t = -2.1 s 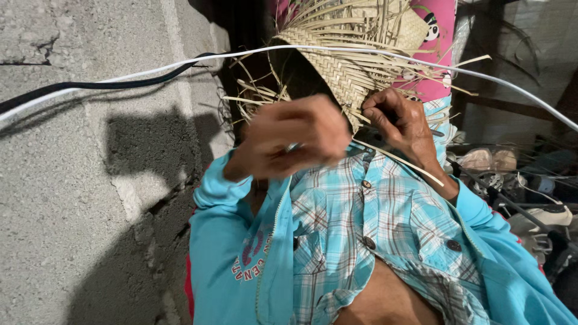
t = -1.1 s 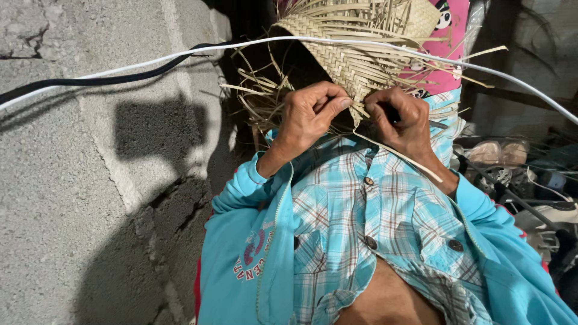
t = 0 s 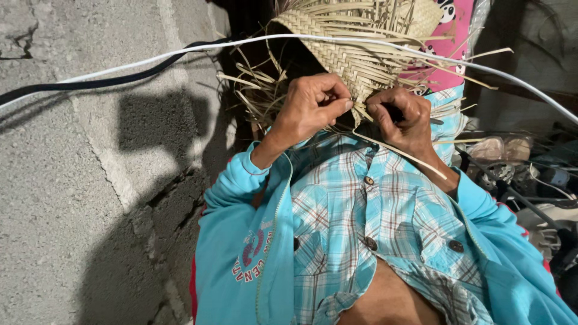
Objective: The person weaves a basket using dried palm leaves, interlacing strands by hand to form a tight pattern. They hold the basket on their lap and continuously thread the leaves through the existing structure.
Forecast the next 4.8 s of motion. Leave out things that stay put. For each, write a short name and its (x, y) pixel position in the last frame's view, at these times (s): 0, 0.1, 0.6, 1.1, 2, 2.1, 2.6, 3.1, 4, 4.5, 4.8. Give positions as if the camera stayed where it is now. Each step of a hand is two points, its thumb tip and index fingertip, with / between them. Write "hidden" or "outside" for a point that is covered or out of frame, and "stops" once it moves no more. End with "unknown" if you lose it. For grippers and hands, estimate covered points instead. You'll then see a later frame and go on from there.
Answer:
thin metal weaving tool: (433, 120) (432, 120) (432, 121) (436, 121) (447, 137) (446, 138) (444, 136) (442, 137) (443, 135) (467, 151) hidden
left hand: (351, 101)/(347, 102) (350, 101)/(346, 102) (354, 100)/(349, 99) (353, 98)/(342, 98) (301, 107)/(295, 90) (300, 119)/(294, 120) (354, 96)/(348, 94) (353, 148)/(347, 133) (358, 107)/(359, 108) (355, 106)/(356, 107) (355, 107)/(356, 103)
right hand: (372, 104)/(376, 104) (371, 105)/(375, 105) (370, 103)/(372, 102) (373, 112)/(367, 98) (395, 126)/(376, 100) (395, 126)/(375, 100) (387, 131)/(371, 99) (385, 127)/(369, 98) (382, 122)/(368, 100) (415, 133)/(399, 112) (443, 143)/(430, 119)

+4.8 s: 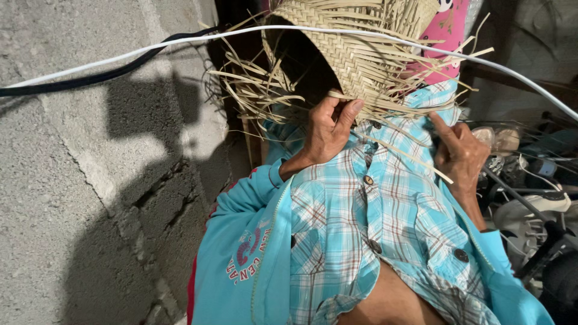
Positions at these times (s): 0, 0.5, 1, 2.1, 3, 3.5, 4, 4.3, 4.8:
woven palm-leaf basket: (345, 47) (344, 47) (350, 49) (353, 42) (349, 42) (345, 41) (354, 39) stops
thin metal weaving tool: hidden hidden hidden (466, 136) (446, 122) (443, 117) (451, 119) stops
left hand: (359, 104)/(359, 100) (355, 101)/(345, 106) (373, 108)/(358, 92) (364, 94)/(363, 88) (354, 91)/(354, 89) (356, 88)/(356, 93) (353, 92)/(345, 67) (360, 104)/(367, 94) (348, 174)/(354, 164)
right hand: (446, 140)/(434, 116) (481, 141)/(482, 124) (485, 209)/(479, 184) (399, 120)/(386, 98) (385, 113)/(378, 101) (381, 99)/(381, 99) (385, 102)/(385, 98) (384, 106)/(383, 99) (379, 102)/(383, 99)

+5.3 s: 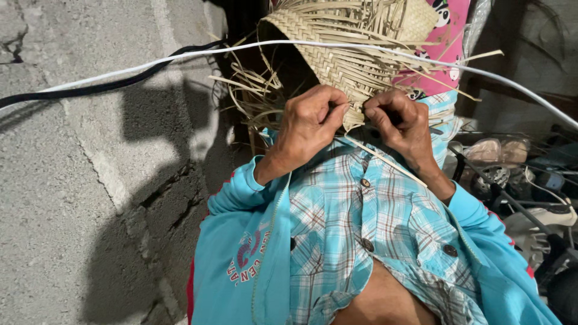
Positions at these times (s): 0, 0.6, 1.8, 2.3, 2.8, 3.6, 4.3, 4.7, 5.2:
thin metal weaving tool: (433, 131) hidden hidden hidden hidden hidden (444, 144) (447, 146) (478, 171)
left hand: (344, 108)/(343, 103) (343, 104)/(342, 99) (344, 103)/(342, 103) (345, 107)/(346, 103) (348, 105)/(348, 103) (351, 106)/(348, 103) (344, 154)/(331, 146) (366, 132)/(362, 110) (359, 115)/(359, 106)
right hand: (368, 109)/(373, 108) (369, 108)/(373, 105) (365, 109)/(372, 107) (367, 110)/(372, 109) (368, 109)/(373, 108) (367, 109)/(373, 107) (393, 131)/(375, 104) (391, 128)/(374, 110) (436, 145)/(420, 120)

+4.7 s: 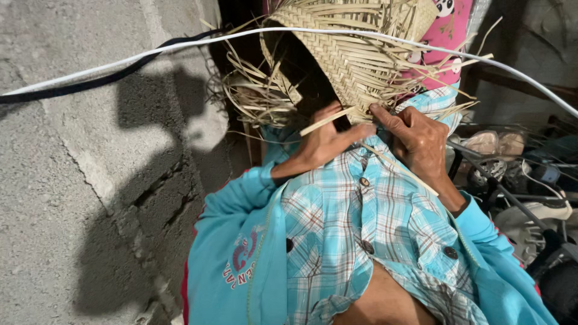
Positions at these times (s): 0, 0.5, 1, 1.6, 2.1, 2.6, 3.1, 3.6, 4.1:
thin metal weaving tool: (451, 144) (480, 169) (476, 164) (470, 156) (460, 141) (454, 144) (434, 134) (434, 138) (439, 127)
left hand: (368, 129)/(363, 106) (361, 111)/(360, 102) (357, 111)/(358, 102) (362, 115)/(363, 99) (354, 100)/(353, 106) (356, 99)/(359, 99) (352, 95)/(357, 92) (354, 98)/(358, 94) (361, 109)/(360, 102)
right hand: (393, 125)/(376, 106) (437, 141)/(423, 116) (478, 128)/(478, 115) (399, 127)/(389, 113) (394, 124)/(381, 107) (391, 131)/(377, 105) (377, 113)/(374, 109) (377, 111)/(376, 108) (375, 103)/(379, 101)

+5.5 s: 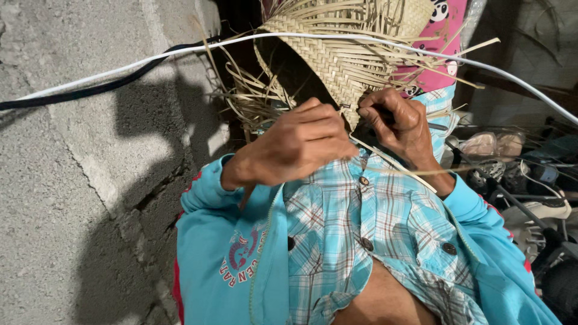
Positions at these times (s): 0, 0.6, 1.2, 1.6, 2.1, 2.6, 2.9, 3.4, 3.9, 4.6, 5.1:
thin metal weaving tool: (433, 125) (434, 124) (434, 131) (431, 134) (430, 133) (435, 135) (437, 138) (430, 137) hidden hidden hidden
left hand: (351, 161)/(358, 149) (335, 109)/(342, 102) (343, 107)/(340, 102) (342, 109)/(339, 108) (347, 108)/(338, 106) (346, 106)/(338, 106) (349, 165)/(341, 140) (353, 115)/(355, 109) (340, 108)/(342, 102) (346, 119)/(344, 109) (332, 93)/(332, 88)
right hand: (361, 109)/(369, 106) (362, 108)/(368, 104) (366, 110)/(373, 108) (365, 110)/(373, 108) (364, 111)/(367, 109) (376, 115)/(369, 104) (383, 122)/(370, 105) (373, 122)/(359, 103) (437, 136)/(424, 114) (451, 122)/(446, 99) (407, 120)/(394, 94)

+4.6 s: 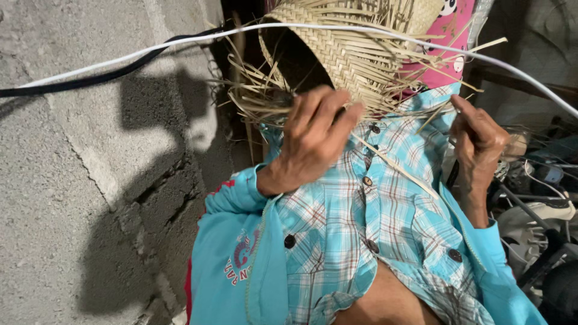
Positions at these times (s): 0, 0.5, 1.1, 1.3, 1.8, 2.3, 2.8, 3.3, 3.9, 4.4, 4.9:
left hand: (354, 116)/(352, 106) (339, 89)/(340, 83) (349, 101)/(342, 99) (354, 99)/(348, 99) (356, 101)/(348, 102) (361, 106)/(346, 99) (356, 111)/(362, 91) (363, 108)/(354, 84) (361, 97)/(361, 95) (354, 93)/(356, 88) (357, 95)/(356, 98)
right hand: (461, 120)/(456, 97) (416, 118)/(403, 91) (378, 126)/(375, 124) (381, 120)/(379, 121) (379, 115)/(381, 118) (388, 113)/(393, 113) (403, 116)/(403, 112) (444, 124)/(441, 133) (432, 144)/(430, 138) (469, 159)/(473, 143) (398, 123)/(392, 107)

